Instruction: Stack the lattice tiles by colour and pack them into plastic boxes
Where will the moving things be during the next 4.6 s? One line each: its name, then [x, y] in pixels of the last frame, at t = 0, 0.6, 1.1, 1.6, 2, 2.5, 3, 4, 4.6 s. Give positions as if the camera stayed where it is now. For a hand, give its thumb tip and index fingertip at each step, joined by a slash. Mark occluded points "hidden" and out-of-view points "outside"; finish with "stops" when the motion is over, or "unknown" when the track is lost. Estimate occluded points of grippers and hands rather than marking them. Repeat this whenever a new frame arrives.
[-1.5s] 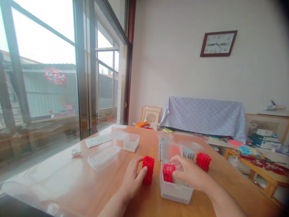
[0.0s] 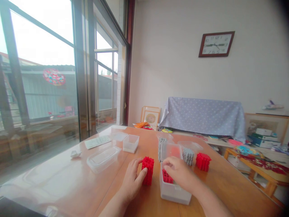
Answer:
red lattice tile: [148, 160] [149, 160] [168, 172] [166, 174] [165, 173] [165, 177] hidden hidden hidden
red lattice tile: hidden hidden [147, 162] [147, 162] [147, 162] [147, 162] [149, 161] [167, 171] [167, 171]
right hand: [165, 167]/[163, 168] [155, 166]/[152, 158] [176, 178]/[172, 173] [173, 176]/[170, 178] [169, 172]/[167, 179] [158, 166]/[156, 157] [153, 166]/[151, 160] [174, 178]/[171, 171] [183, 158]/[185, 165]

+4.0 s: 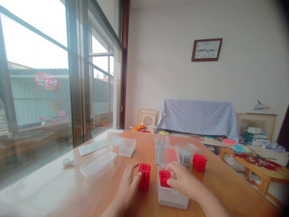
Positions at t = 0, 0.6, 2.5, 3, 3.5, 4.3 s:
red lattice tile: [144, 167] [144, 167] [144, 167] [145, 167] [164, 163] [176, 177]
left hand: [139, 173]/[140, 166] [140, 172]/[140, 165] [154, 162]/[160, 161] [145, 175]/[149, 162] [168, 170]/[169, 161] [182, 187]/[182, 179]
right hand: [172, 182]/[168, 175] [180, 161]/[182, 168] unknown

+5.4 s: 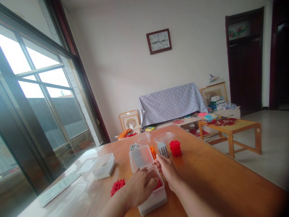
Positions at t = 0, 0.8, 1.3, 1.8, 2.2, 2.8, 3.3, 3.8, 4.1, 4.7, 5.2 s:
red lattice tile: [118, 186] [118, 186] [118, 186] [117, 186] [141, 173] [153, 179] [156, 184] [157, 183] [154, 183] stops
red lattice tile: hidden hidden hidden hidden hidden [117, 187] [117, 187] [117, 187] [117, 188] [116, 188] [127, 174]
left hand: [157, 179]/[158, 187] [146, 168]/[147, 173] [113, 197]/[120, 180] [112, 196]/[119, 181] [142, 181]/[144, 170] [156, 188]/[157, 178] [150, 186]/[157, 190] [153, 185]/[157, 191] [136, 176]/[145, 173] [115, 202]/[122, 181] [126, 184]/[130, 173]
right hand: [157, 154]/[156, 163] [152, 163]/[154, 170] [151, 164]/[156, 172] [151, 164]/[155, 172] [151, 163]/[155, 171] [154, 158]/[153, 169] stops

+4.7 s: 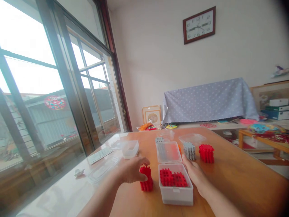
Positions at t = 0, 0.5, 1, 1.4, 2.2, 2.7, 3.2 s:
red lattice tile: [145, 169] [156, 160] [181, 174] [181, 176] [179, 177] stops
red lattice tile: hidden hidden [146, 170] [146, 170] [145, 171] [145, 172] [157, 162]
left hand: [144, 179]/[149, 166] [155, 169]/[159, 161] [182, 183]/[183, 173] [180, 180]/[184, 178] [163, 167]/[170, 166] [144, 182]/[148, 168] [156, 170]/[159, 161]

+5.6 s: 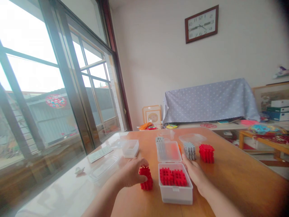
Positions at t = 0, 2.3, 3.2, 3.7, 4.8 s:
red lattice tile: [144, 171] [179, 175] hidden hidden hidden
red lattice tile: hidden [144, 173] [176, 171] [179, 172] [177, 175]
red lattice tile: hidden hidden [145, 171] [145, 171] [142, 176]
left hand: [143, 179]/[148, 168] [142, 180]/[148, 170] [176, 174]/[181, 170] [176, 176]/[183, 179] [140, 183]/[142, 171]

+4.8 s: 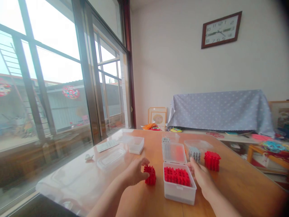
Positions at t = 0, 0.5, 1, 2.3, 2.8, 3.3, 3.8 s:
red lattice tile: [149, 170] [157, 171] [168, 172] [167, 174] [168, 173] hidden hidden
red lattice tile: hidden hidden hidden [148, 172] [148, 169] [173, 169] [180, 172]
left hand: [145, 176]/[149, 165] [154, 179]/[159, 168] [163, 182]/[169, 169] [143, 176]/[147, 165] [145, 176]/[147, 167] [174, 175]/[174, 167] [176, 175]/[180, 177]
right hand: [191, 158]/[186, 165] [185, 157]/[182, 159] [170, 172]/[165, 162] [172, 173]/[170, 179] [173, 166]/[171, 166] [198, 164]/[194, 164] [195, 164]/[190, 168]

